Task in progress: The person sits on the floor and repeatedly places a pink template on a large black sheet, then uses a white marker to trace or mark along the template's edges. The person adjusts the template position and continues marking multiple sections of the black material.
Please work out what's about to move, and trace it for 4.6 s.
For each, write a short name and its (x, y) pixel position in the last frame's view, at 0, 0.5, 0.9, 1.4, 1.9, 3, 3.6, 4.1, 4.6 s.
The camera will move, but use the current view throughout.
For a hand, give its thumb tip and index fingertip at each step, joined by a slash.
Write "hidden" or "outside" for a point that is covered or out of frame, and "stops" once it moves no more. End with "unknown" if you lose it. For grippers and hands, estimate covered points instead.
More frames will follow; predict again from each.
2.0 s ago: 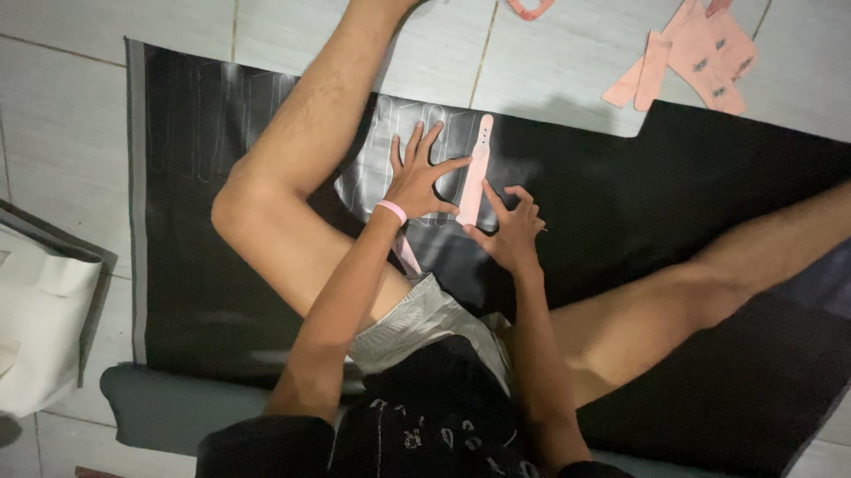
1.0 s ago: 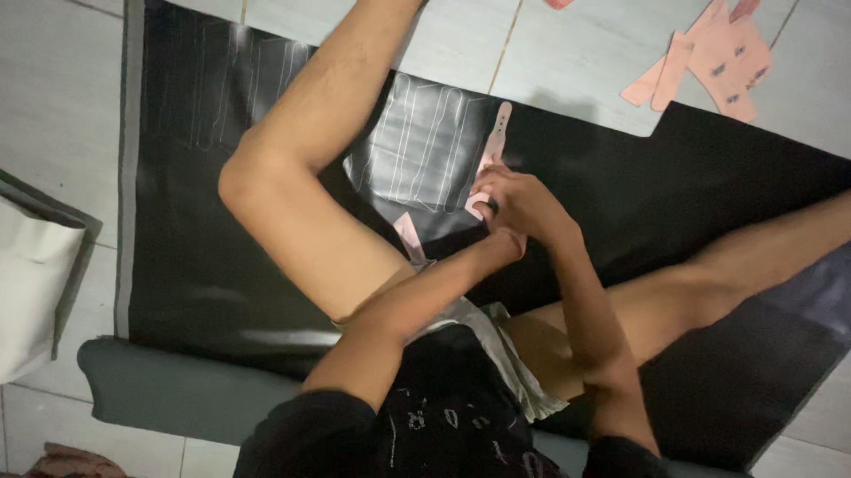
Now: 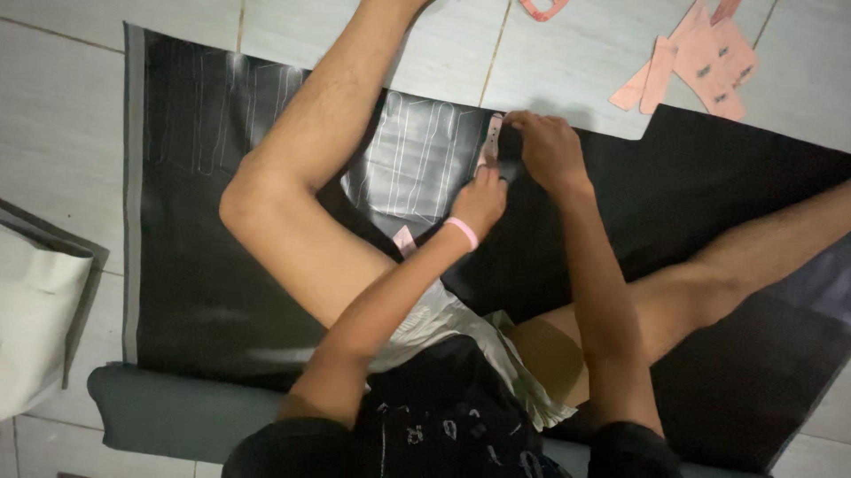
pink strap template: (487, 162) (485, 172) (484, 171) (483, 170) (484, 171) (482, 170) (461, 162) (520, 189) (509, 176)
thin white marker pen: (507, 121) (486, 183) (470, 230) (473, 227) (510, 146) (508, 133) (585, 183) (584, 233) (576, 223)
left hand: (505, 182)/(497, 171) (464, 210)/(483, 172) (463, 209)/(482, 173) (462, 211)/(481, 173) (464, 212)/(476, 187) (462, 210)/(490, 180) (459, 181)/(470, 157) (492, 193)/(508, 178) (486, 225)/(501, 161)
right hand: (523, 127)/(511, 121) (513, 178)/(500, 173) (484, 246)/(473, 240) (490, 246)/(477, 237) (527, 161)/(520, 151) (518, 137)/(512, 130) (608, 198)/(596, 191) (513, 235)/(536, 196) (499, 226)/(518, 186)

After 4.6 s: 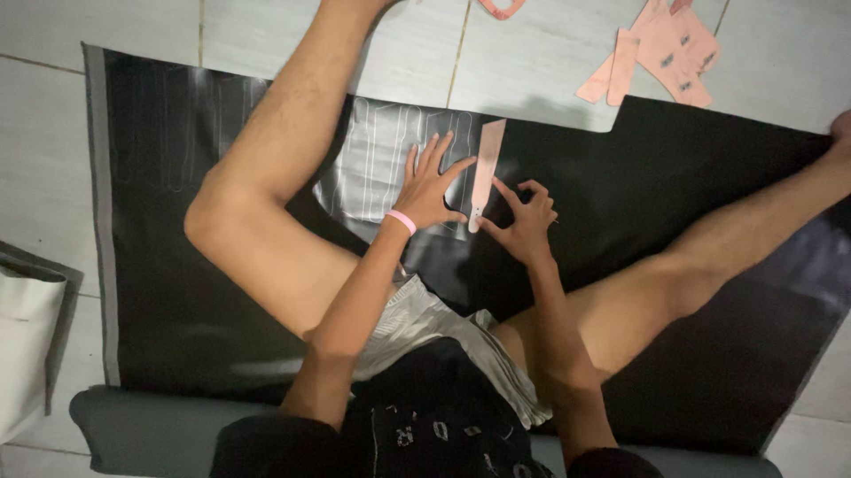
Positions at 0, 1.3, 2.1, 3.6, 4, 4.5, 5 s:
thin white marker pen: (555, 218) (552, 218) hidden (518, 119) (480, 236) (485, 237) (482, 220)
left hand: (465, 225)/(475, 160) (468, 230)/(475, 162) (494, 202)/(488, 180) (477, 201)/(481, 192) (464, 229)/(473, 192) (465, 231)/(472, 196) (463, 228)/(479, 190)
right hand: (479, 224)/(495, 184) (474, 223)/(492, 185) (534, 174)/(551, 158) (538, 124)/(526, 122) (494, 251)/(480, 234) (494, 246)/(487, 238) (498, 232)/(490, 220)

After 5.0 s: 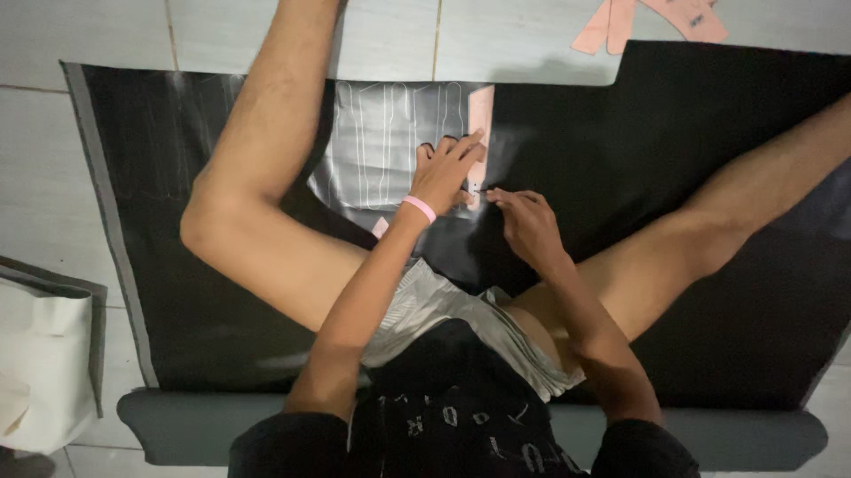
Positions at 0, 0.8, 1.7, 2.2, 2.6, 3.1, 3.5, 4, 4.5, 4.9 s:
pink strap template: (479, 146) (475, 145) (513, 165) (504, 150) stops
thin white marker pen: (485, 193) (502, 181) (557, 182) (586, 182) (587, 185) (588, 183) (586, 182) (587, 184) (596, 105) (562, 98)
left hand: (468, 203)/(479, 162) (465, 199)/(480, 166) (487, 176)/(506, 159) (487, 205)/(494, 141) (487, 206)/(495, 146) (488, 204)/(497, 144) (491, 205)/(497, 145) (494, 200)/(499, 143) (506, 186)/(515, 158) (491, 193)/(507, 150)
right hand: (503, 204)/(493, 193) (522, 194)/(513, 185) (514, 211)/(539, 164) (503, 204)/(518, 151) (501, 208)/(516, 153) (501, 202)/(517, 153) (501, 201)/(517, 150) (501, 200)/(518, 150) (593, 119)/(600, 106) (514, 208)/(499, 198)

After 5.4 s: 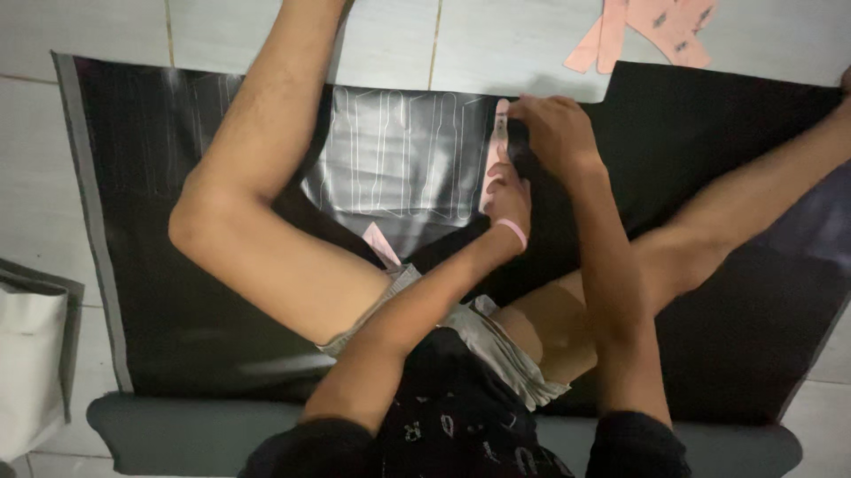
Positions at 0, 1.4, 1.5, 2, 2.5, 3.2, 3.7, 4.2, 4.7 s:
pink strap template: (496, 155) (494, 161) (495, 160) (494, 158) (493, 157) (506, 171) (523, 163) stops
thin white marker pen: (512, 104) (511, 223) (516, 203) (511, 131) (512, 117) (627, 163) hidden hidden hidden
left hand: (483, 198)/(504, 174) (475, 207)/(487, 169) (478, 207)/(490, 169) (481, 197)/(502, 170) (479, 198)/(503, 168) (476, 175)/(497, 166) (503, 205)/(502, 152) (505, 209)/(511, 150) (505, 210)/(511, 156)
right hand: (536, 118)/(514, 110) (528, 232)/(520, 222) (535, 218)/(526, 208) (526, 144)/(519, 134) (526, 123)/(520, 114) (656, 172)/(638, 170) (521, 219)/(538, 168) (511, 217)/(531, 167) (508, 218)/(529, 169)

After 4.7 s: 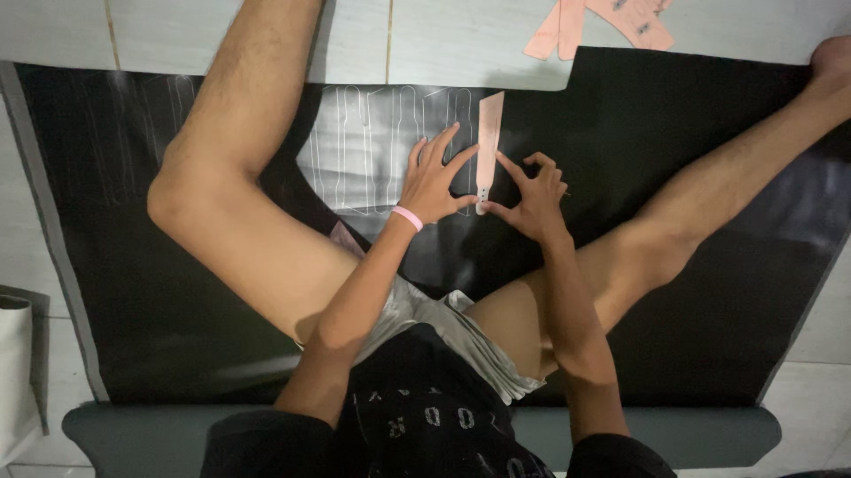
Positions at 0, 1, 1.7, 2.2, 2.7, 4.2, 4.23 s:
thin white marker pen: hidden hidden hidden hidden (510, 93) (492, 203) (490, 203)
left hand: (475, 204)/(478, 148) (474, 209)/(474, 161) (508, 207)/(512, 173) (501, 194)/(509, 160) (505, 172)/(502, 158) (471, 205)/(483, 160) (472, 205)/(486, 160)
right hand: (480, 212)/(499, 160) (486, 210)/(504, 159) (499, 218)/(485, 211) (513, 125)/(499, 118) (536, 101)/(519, 94) (509, 215)/(500, 205) (508, 214)/(500, 204)

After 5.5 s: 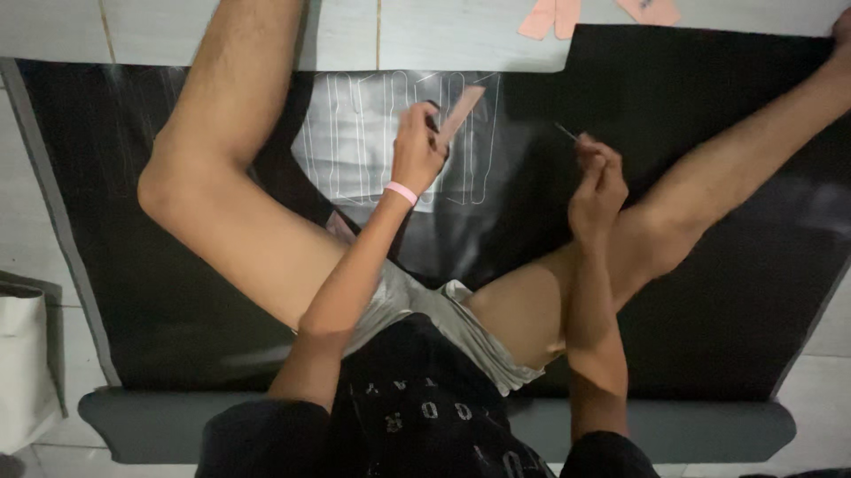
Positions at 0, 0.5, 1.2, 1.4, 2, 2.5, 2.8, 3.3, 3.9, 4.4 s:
pink strap template: (453, 121) (518, 141) (510, 138) (510, 138) (511, 138) (518, 137) (518, 141) stops
thin white marker pen: (569, 134) hidden hidden hidden hidden hidden hidden (527, 75) (524, 221) (534, 181)
left hand: (439, 144)/(435, 118) (485, 155)/(498, 151) (495, 196)/(502, 134) (494, 197)/(503, 136) (496, 191)/(500, 138) (516, 189)/(529, 166) (509, 192)/(527, 165) (531, 157)/(524, 130) (492, 182)/(500, 154) (493, 181)/(502, 158)
right hand: (600, 157)/(586, 150) (519, 192)/(536, 142) (505, 202)/(525, 145) (506, 205)/(523, 147) (510, 202)/(530, 145) (524, 193)/(516, 183) (521, 194)/(508, 188) (555, 81)/(537, 74) (535, 229)/(525, 216) (563, 197)/(546, 181)

